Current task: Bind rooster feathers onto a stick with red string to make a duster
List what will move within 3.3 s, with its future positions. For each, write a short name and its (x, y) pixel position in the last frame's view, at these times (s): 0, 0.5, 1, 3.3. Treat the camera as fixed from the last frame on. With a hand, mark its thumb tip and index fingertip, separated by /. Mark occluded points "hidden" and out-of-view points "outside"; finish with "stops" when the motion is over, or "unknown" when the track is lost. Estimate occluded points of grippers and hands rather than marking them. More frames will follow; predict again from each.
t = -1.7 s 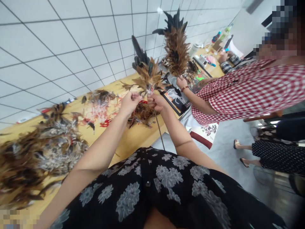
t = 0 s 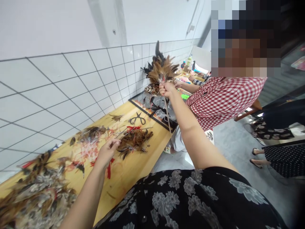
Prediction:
rooster feather duster on a stick: (161, 71) (93, 116) (77, 142) (82, 150)
red binding string: hidden hidden (91, 184) (89, 191)
left hand: (121, 141)/(120, 142) (118, 143)/(118, 133) (73, 197)/(79, 201) (75, 207)/(79, 212)
right hand: (160, 85)/(162, 85) (107, 132)/(113, 133) (98, 149)/(103, 150) (104, 154)/(106, 154)

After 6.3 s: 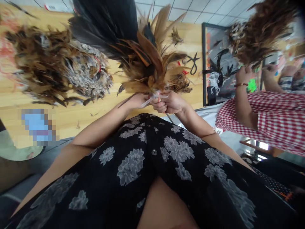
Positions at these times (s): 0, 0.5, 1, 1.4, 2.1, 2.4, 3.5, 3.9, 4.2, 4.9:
rooster feather duster on a stick: (144, 62) (152, 57) (149, 62) (154, 51) (138, 113) (144, 50) (160, 57) (164, 59) (160, 61) (157, 58)
red binding string: (152, 99) (144, 96) (140, 96) (147, 83) (133, 83) (140, 87) (144, 88) (149, 93) (152, 86) (158, 88)
right hand: (151, 97)/(159, 99) (152, 91)/(160, 92) (151, 96)/(160, 100) (159, 78)/(158, 82) (156, 105)/(155, 109) (154, 79)/(155, 87) (159, 78)/(165, 81) (161, 79)/(163, 81) (161, 82)/(160, 84) (156, 84)/(158, 87)

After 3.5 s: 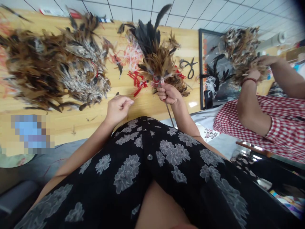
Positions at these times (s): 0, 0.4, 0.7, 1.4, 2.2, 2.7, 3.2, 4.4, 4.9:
rooster feather duster on a stick: (158, 64) (162, 65) (158, 66) (155, 64) (202, 68) (203, 90) (189, 88) (152, 68) (151, 68)
red binding string: (142, 94) (147, 97) (150, 91) (156, 93) (167, 103) (177, 113) (175, 109) (151, 102) (151, 101)
small tuft of brown feathers: hidden hidden hidden hidden (165, 86) (165, 86) (162, 88) (143, 80) (143, 79)
left hand: (132, 101)/(130, 106) (137, 104)/(135, 107) (146, 97)/(144, 94) (160, 83)/(155, 89) (151, 83)/(148, 81) (168, 102)/(165, 103) (160, 98)/(160, 98) (147, 86)/(140, 86) (148, 86)/(140, 87)
right hand: (157, 83)/(163, 86) (159, 84)/(161, 86) (159, 87)/(158, 88) (154, 89)/(156, 92) (183, 90)/(188, 92) (190, 101)/(191, 109) (176, 101)/(179, 106) (155, 95)/(158, 94) (152, 94)/(156, 94)

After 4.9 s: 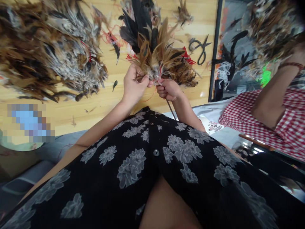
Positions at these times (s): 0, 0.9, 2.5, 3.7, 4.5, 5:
rooster feather duster on a stick: (153, 50) (147, 54) (158, 48) (142, 74) (165, 59) (170, 59)
red binding string: (153, 92) (152, 87) (136, 82) (112, 72) (138, 81) (151, 85)
left hand: (150, 74)/(140, 75) (149, 75)/(142, 76) (127, 88)/(120, 90) (44, 35)/(67, 54) (132, 84)/(124, 68) (141, 81)/(138, 89)
right hand: (155, 83)/(159, 83) (150, 81)/(151, 87) (164, 77)/(161, 80) (167, 84)/(164, 85) (167, 82)/(173, 90) (166, 85)/(170, 88)

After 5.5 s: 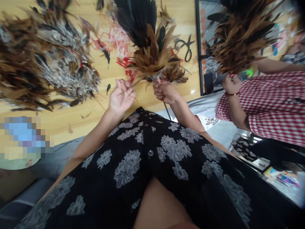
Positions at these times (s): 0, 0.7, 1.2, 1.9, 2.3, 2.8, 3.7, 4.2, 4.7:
rooster feather duster on a stick: (150, 56) (136, 93) (126, 100) (140, 70) (131, 108) (142, 60) (157, 89) (200, 36) (195, 45)
red binding string: (135, 89) (143, 90) (146, 99) (149, 86) (141, 93) (139, 87) (46, 72) (123, 87) (126, 88)
left hand: (118, 76)/(124, 90) (139, 82)/(130, 88) unknown
right hand: (154, 88)/(157, 86) (151, 92)/(150, 94) (152, 99)/(152, 101) (159, 85)/(157, 86) (151, 102)/(151, 105) (155, 85)/(153, 92) (169, 97)/(169, 101) (180, 72)/(183, 72) (182, 79)/(184, 74)

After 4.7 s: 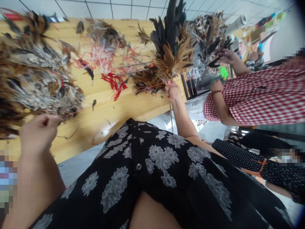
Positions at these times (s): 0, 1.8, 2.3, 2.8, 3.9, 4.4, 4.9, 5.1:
rooster feather duster on a stick: (173, 59) (107, 87) (104, 84) (107, 93) (102, 95) (102, 97) (112, 92) (117, 90)
red binding string: (112, 102) (122, 103) (117, 103) (121, 120) (118, 123) (118, 123) (119, 124) (117, 121)
right hand: (166, 88)/(167, 84) (116, 104)/(121, 103) (113, 102)/(116, 103) (118, 108)/(122, 111) (108, 116)/(115, 114) (110, 109)/(114, 110) unknown

